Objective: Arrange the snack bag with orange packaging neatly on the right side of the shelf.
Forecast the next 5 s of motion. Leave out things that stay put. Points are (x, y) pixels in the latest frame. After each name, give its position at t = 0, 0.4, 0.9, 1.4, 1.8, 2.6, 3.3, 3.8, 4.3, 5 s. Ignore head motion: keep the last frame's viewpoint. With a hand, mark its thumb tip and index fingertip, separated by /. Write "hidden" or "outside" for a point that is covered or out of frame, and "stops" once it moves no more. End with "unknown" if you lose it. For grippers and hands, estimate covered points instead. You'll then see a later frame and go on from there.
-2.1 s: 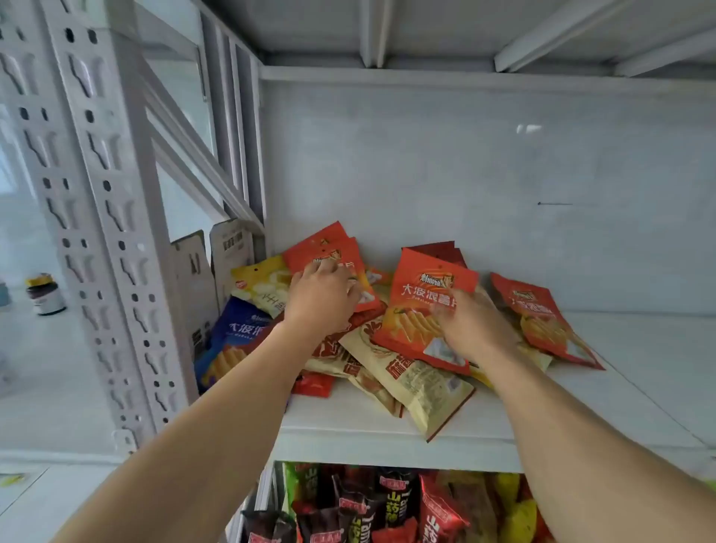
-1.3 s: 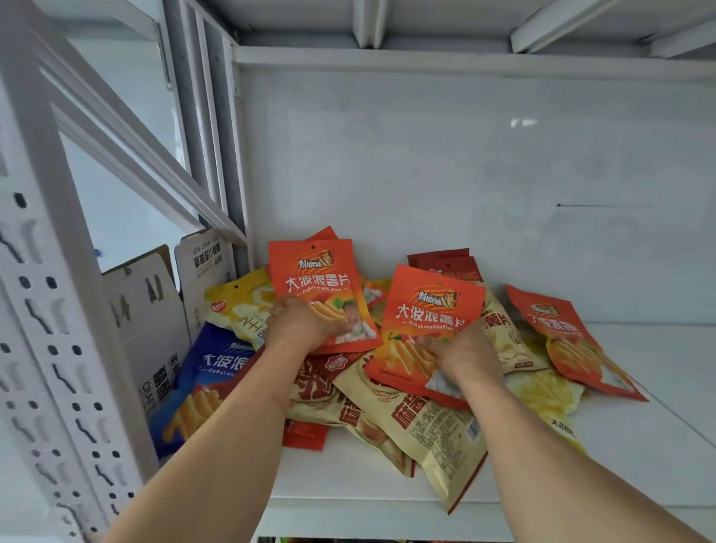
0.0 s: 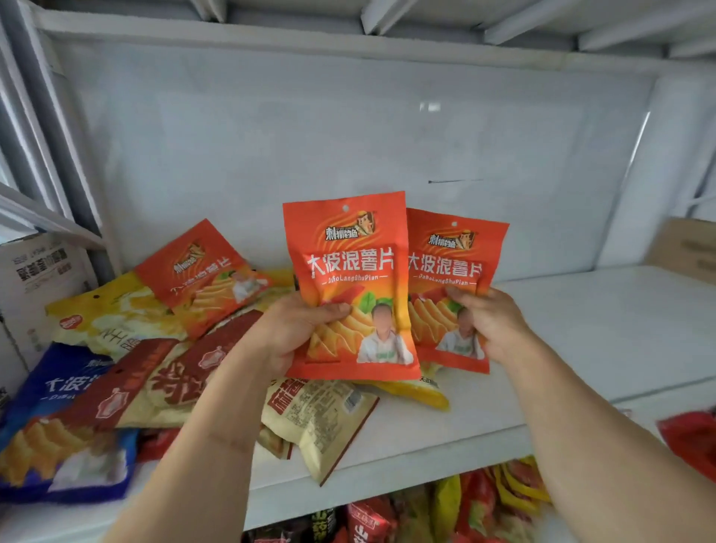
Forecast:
orange chip bag: (447, 289) (592, 302) (691, 295) (672, 267) (652, 251) (648, 247) (626, 239) stops
orange chip bag: (352, 287) (540, 305) (655, 282) (654, 260) (657, 253) (650, 253) (653, 263) (661, 271) stops
left hand: (349, 310)/(349, 301) (532, 328)/(522, 317) (646, 302)/(633, 295) (651, 271)/(633, 269) (654, 268)/(643, 264) (645, 264)/(634, 263) (646, 262)/(624, 268) (616, 283)/(595, 281) (585, 311)/(562, 311) (461, 290)/(443, 293)
right hand: (444, 291)/(452, 299) (593, 306)/(599, 308) (693, 290)/(699, 294) (682, 275)/(681, 267) (680, 231)/(660, 245) (659, 241)/(642, 252) (656, 244)/(657, 246) (639, 278)/(630, 276) (596, 305)/(577, 300) (463, 300)/(465, 301)

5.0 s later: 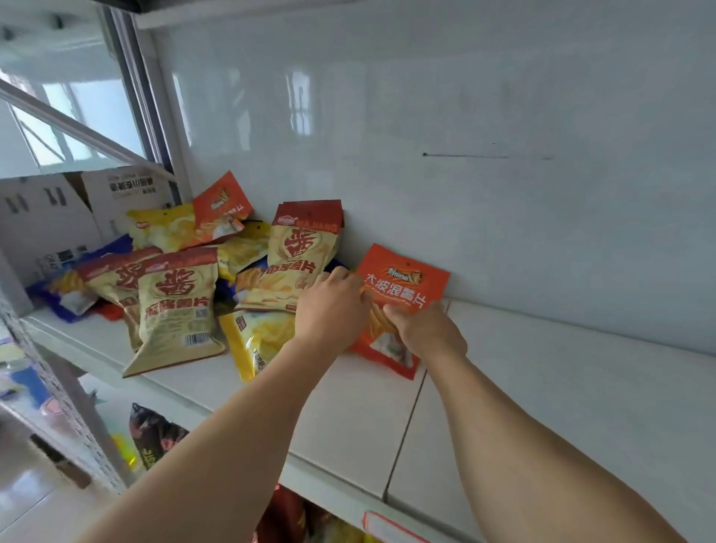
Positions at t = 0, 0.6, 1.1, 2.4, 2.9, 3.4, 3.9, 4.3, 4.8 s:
orange chip bag: (394, 308) (409, 308) (385, 296) (333, 250) (431, 291) (680, 462) outside outside outside
orange chip bag: (218, 209) (218, 209) (218, 209) (230, 206) (266, 234) (400, 338) (641, 415) outside outside
left hand: (364, 285)/(358, 284) (336, 257)/(337, 265) (267, 251)/(276, 254) (225, 214)/(204, 193) (262, 244)/(269, 242) (385, 342)/(397, 333) (619, 406)/(617, 397) outside outside
right hand: (387, 303)/(420, 311) (393, 302)/(396, 308) (348, 285)/(348, 297) (265, 233)/(265, 234) (348, 281)/(345, 285) (630, 504)/(636, 494) outside outside outside

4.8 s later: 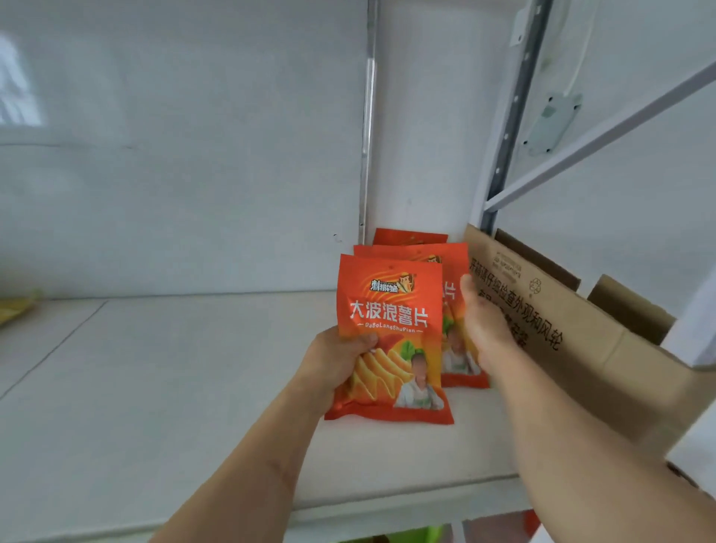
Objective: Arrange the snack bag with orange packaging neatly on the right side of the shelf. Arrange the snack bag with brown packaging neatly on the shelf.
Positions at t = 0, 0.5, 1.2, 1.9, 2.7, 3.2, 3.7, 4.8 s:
orange chip bag: (453, 313) (424, 259) stops
orange chip bag: (390, 339) (425, 333) stops
brown and cream Majiang chip bag: outside outside outside outside outside outside outside (94, 303)
left hand: (376, 337)/(375, 335) (406, 325)/(386, 327) (399, 320)/(364, 319) (173, 350)/(169, 344) outside outside outside outside
right hand: (465, 270)/(447, 305) (426, 298)/(441, 295) (431, 287)/(465, 273) (243, 338)/(250, 333) outside outside outside (37, 296)/(78, 320)

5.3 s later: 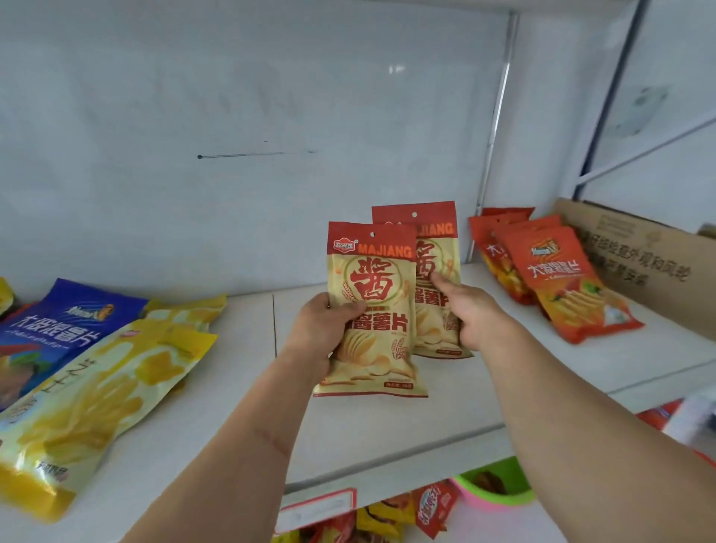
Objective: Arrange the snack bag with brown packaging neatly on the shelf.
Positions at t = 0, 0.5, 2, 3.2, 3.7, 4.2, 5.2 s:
brown and cream Majiang chip bag: (370, 310) (427, 289) (449, 282) hidden hidden hidden (441, 239)
brown and cream Majiang chip bag: (428, 280) (454, 261) (438, 215) stops
left hand: (367, 306)/(358, 304) (422, 280)/(415, 280) (420, 275)/(395, 273) outside outside outside outside
right hand: (423, 274)/(425, 294) (460, 245)/(460, 268) (451, 246)/(458, 234) outside outside outside outside

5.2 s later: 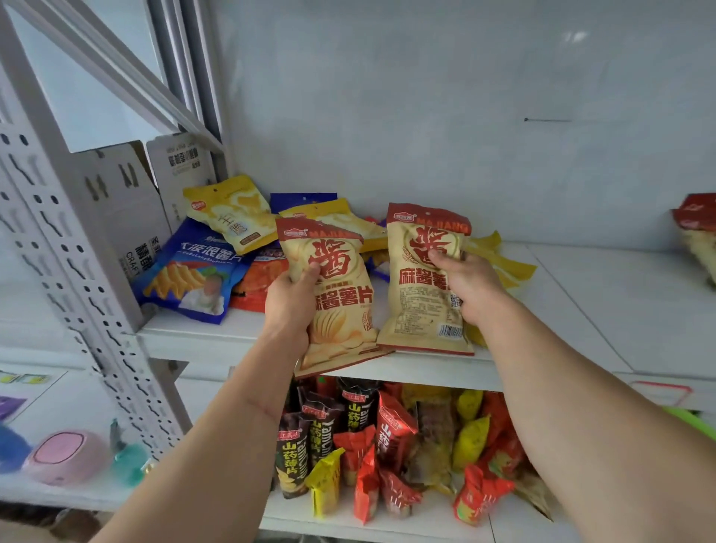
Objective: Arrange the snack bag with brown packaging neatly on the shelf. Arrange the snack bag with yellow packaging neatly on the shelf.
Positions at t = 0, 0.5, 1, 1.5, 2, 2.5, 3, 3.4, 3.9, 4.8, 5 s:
brown and cream Majiang chip bag: (426, 280) (596, 293) outside outside outside outside stops
brown and cream Majiang chip bag: (331, 294) (498, 313) (674, 326) outside outside outside outside outside outside stops
yellow fries snack bag: (498, 272) (498, 272) (498, 272) (498, 272) (498, 272) (498, 272) (498, 272) (498, 272) (498, 272) (465, 291) (450, 289)
left hand: (314, 261)/(318, 272) (491, 277)/(481, 288) (679, 287)/(663, 298) outside outside outside outside outside/(711, 268) (657, 275)/(635, 275) (476, 271)/(434, 254) (465, 274)/(412, 261)
right hand: (423, 250)/(428, 259) (606, 262)/(604, 274) outside outside outside outside outside outside (687, 273)/(669, 259) (521, 236)/(514, 253) (499, 231)/(491, 252)

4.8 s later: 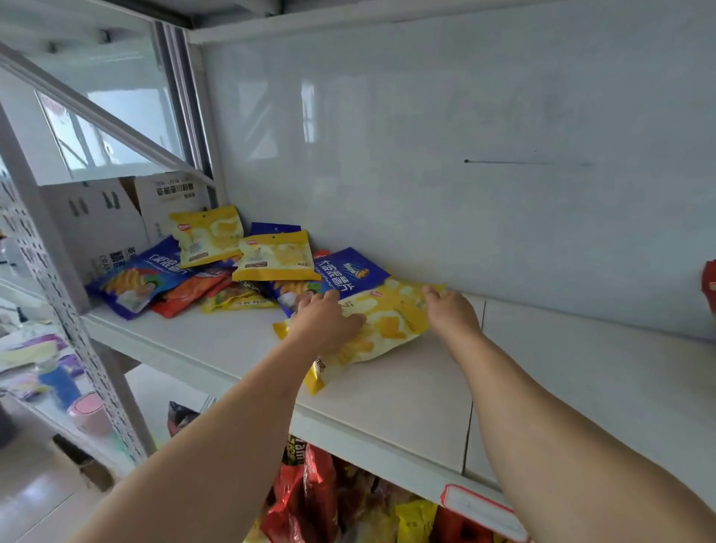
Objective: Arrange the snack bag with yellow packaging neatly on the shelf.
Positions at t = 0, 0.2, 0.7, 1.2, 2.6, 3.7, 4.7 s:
yellow fries snack bag: (358, 334) (357, 331) (360, 337) (391, 341) (558, 366) (616, 353) (631, 351)
yellow fries snack bag: (416, 294) (418, 290) (419, 285) (463, 300) (621, 325) (623, 280) (623, 280)
left hand: (363, 313)/(334, 290) (365, 316)/(327, 296) (369, 315)/(337, 302) (394, 310)/(370, 301) (557, 346)/(539, 346) (606, 328)/(573, 330) (460, 296)/(447, 294)
right hand: (430, 284)/(437, 303) (420, 276)/(424, 299) (401, 278)/(413, 294) (465, 290)/(457, 303) (632, 305)/(635, 317) (626, 301)/(638, 321) (505, 299)/(503, 298)

